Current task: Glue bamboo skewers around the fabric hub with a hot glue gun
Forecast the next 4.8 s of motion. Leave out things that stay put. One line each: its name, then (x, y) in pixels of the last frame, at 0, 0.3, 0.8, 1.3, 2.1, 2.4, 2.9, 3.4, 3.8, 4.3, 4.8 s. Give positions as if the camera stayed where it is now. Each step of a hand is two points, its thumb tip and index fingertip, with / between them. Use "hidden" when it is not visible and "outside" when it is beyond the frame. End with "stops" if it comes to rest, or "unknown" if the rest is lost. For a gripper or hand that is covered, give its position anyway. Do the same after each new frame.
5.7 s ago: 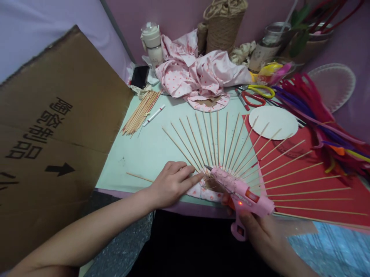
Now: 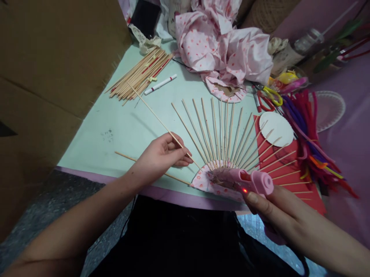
pink hot glue gun: hidden (243, 181) (240, 181) (251, 188) (266, 197) (271, 200) (273, 199) (271, 198) (273, 198) (270, 199) (267, 198)
bamboo skewer: (165, 127) (164, 126) (164, 126) (178, 131) (188, 142) (188, 141) (192, 143) (189, 142) stops
left hand: (194, 150)/(183, 147) (192, 149)/(183, 147) (191, 148)/(182, 147) (199, 153)/(192, 150) (198, 154)/(195, 153) (199, 154)/(194, 155) (201, 156)/(200, 157) (197, 159)/(199, 161) (198, 162)/(197, 168) (197, 164)/(196, 169) (201, 167)/(195, 168)

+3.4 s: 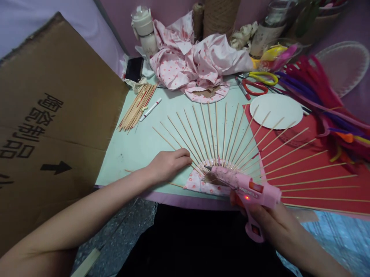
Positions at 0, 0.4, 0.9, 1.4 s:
left hand: (186, 162)/(191, 164) (186, 166)/(188, 171) (186, 167)/(190, 172) (190, 169)/(189, 171)
right hand: (242, 195)/(230, 201) (241, 196)/(228, 202) (240, 197)/(220, 183) (237, 197)/(222, 182)

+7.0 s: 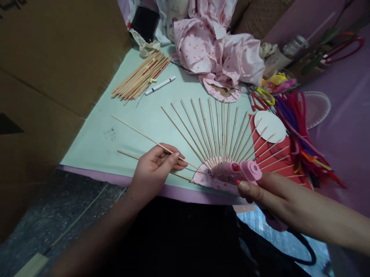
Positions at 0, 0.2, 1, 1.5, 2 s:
pink hot glue gun: (239, 174) (239, 170) (226, 163) (226, 161) (223, 160)
right hand: (234, 183)/(253, 207) (234, 178)/(263, 206) (218, 166)/(254, 190) (218, 164)/(249, 189) (217, 166)/(252, 186)

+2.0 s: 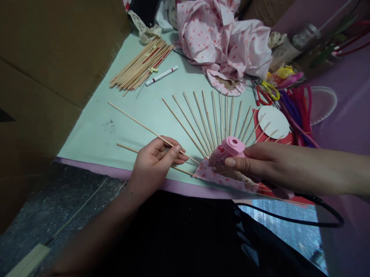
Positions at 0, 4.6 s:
pink hot glue gun: (228, 154) (267, 184)
bamboo skewer: (154, 133) (189, 139)
left hand: (182, 145)/(179, 149) (205, 162)/(205, 162)
right hand: (222, 160)/(257, 180) (276, 191)/(245, 193)

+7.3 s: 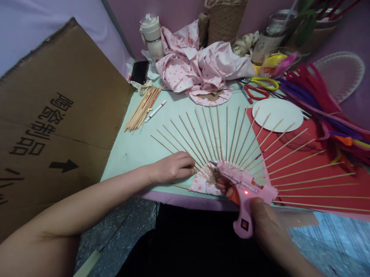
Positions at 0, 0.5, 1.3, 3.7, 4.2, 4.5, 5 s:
pink hot glue gun: (247, 187) (247, 187) (246, 187) hidden (257, 192) (258, 203) (238, 206)
bamboo skewer: hidden hidden hidden (130, 116) (75, 148) (115, 166) (132, 168)
left hand: (197, 172)/(195, 173) (197, 173)/(194, 173) (193, 174)/(194, 174) (133, 112)/(135, 107) (107, 150)/(108, 140) (128, 167)/(130, 166) (142, 167)/(144, 166)

